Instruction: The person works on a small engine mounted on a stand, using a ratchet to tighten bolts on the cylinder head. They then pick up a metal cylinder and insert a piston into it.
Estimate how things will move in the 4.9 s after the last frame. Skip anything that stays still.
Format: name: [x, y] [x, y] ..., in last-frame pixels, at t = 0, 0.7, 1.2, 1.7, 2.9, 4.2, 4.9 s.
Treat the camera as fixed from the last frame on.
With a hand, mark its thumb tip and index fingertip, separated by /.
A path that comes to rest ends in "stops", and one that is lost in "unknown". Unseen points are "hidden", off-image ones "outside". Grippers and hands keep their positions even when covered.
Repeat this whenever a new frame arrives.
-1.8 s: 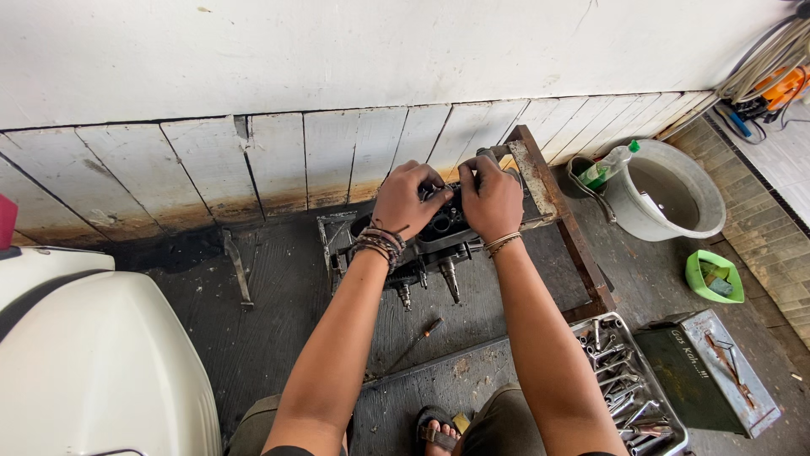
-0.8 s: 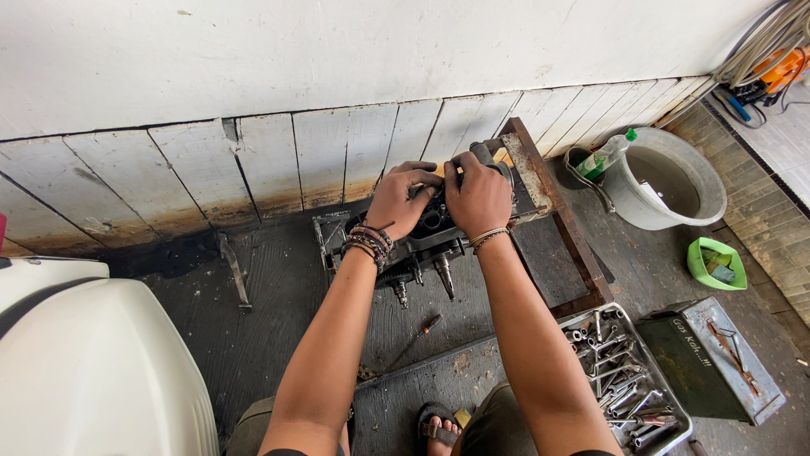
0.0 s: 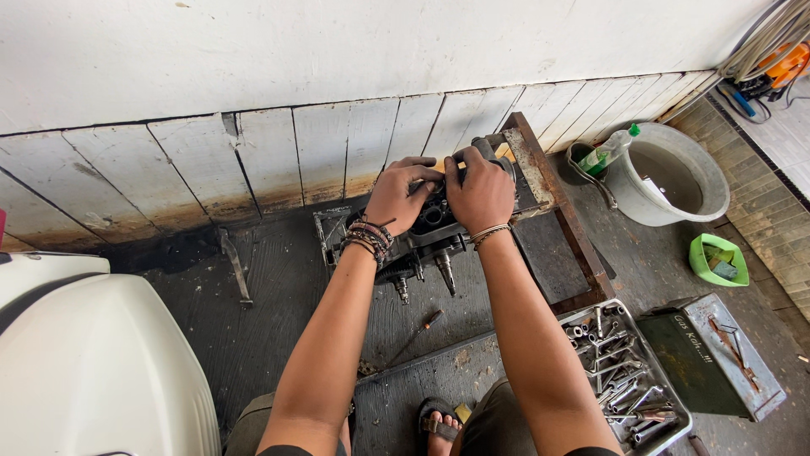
left hand: [430, 178]/[441, 175] [434, 178]/[433, 177] [433, 177]/[427, 171] [436, 178]/[429, 183] [441, 183]/[437, 173] [444, 254]/[433, 247] [432, 239]/[437, 235]
right hand: [449, 162]/[457, 163] [450, 160]/[458, 164] [449, 160]/[459, 164] [447, 158]/[458, 162] [539, 161]/[497, 159] [466, 224]/[447, 215] [448, 228]/[450, 225]

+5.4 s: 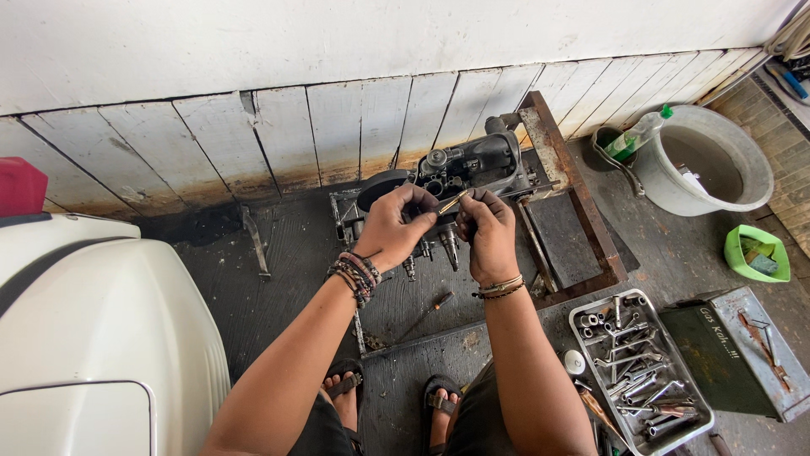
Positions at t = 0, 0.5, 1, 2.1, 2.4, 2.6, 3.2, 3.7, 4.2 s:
small brass-colored bolt: [451, 201] [428, 179] [425, 169] [438, 175] [433, 170] [438, 172] hidden hidden hidden
left hand: [431, 214]/[436, 203] [422, 184]/[426, 183] [423, 172]/[421, 160] [438, 174]/[441, 165] [420, 168]/[432, 161] [435, 171]/[433, 171] stops
right hand: [463, 198]/[463, 200] [466, 192]/[462, 196] [474, 190]/[467, 195] [477, 191]/[467, 197] [479, 191]/[470, 196] [478, 192]/[470, 197] [468, 153]/[469, 153] [451, 157]/[456, 153] [451, 159]/[453, 157]

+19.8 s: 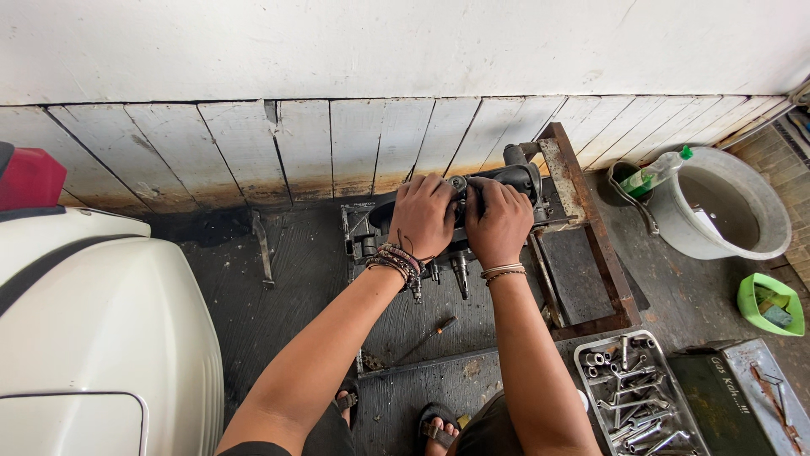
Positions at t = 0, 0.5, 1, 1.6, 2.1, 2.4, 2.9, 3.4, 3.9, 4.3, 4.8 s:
small metal bolt: hidden hidden [468, 214] [439, 186] [451, 197] stops
left hand: [454, 202]/[451, 200] [454, 190]/[458, 187] [475, 215]/[474, 215] [433, 190]/[439, 181] [446, 198]/[450, 193] [448, 198]/[454, 194] [452, 202]/[450, 200] stops
right hand: [469, 187]/[472, 184] [512, 202]/[505, 174] [481, 211]/[481, 173] [493, 207]/[487, 186] [472, 210]/[466, 190] stops

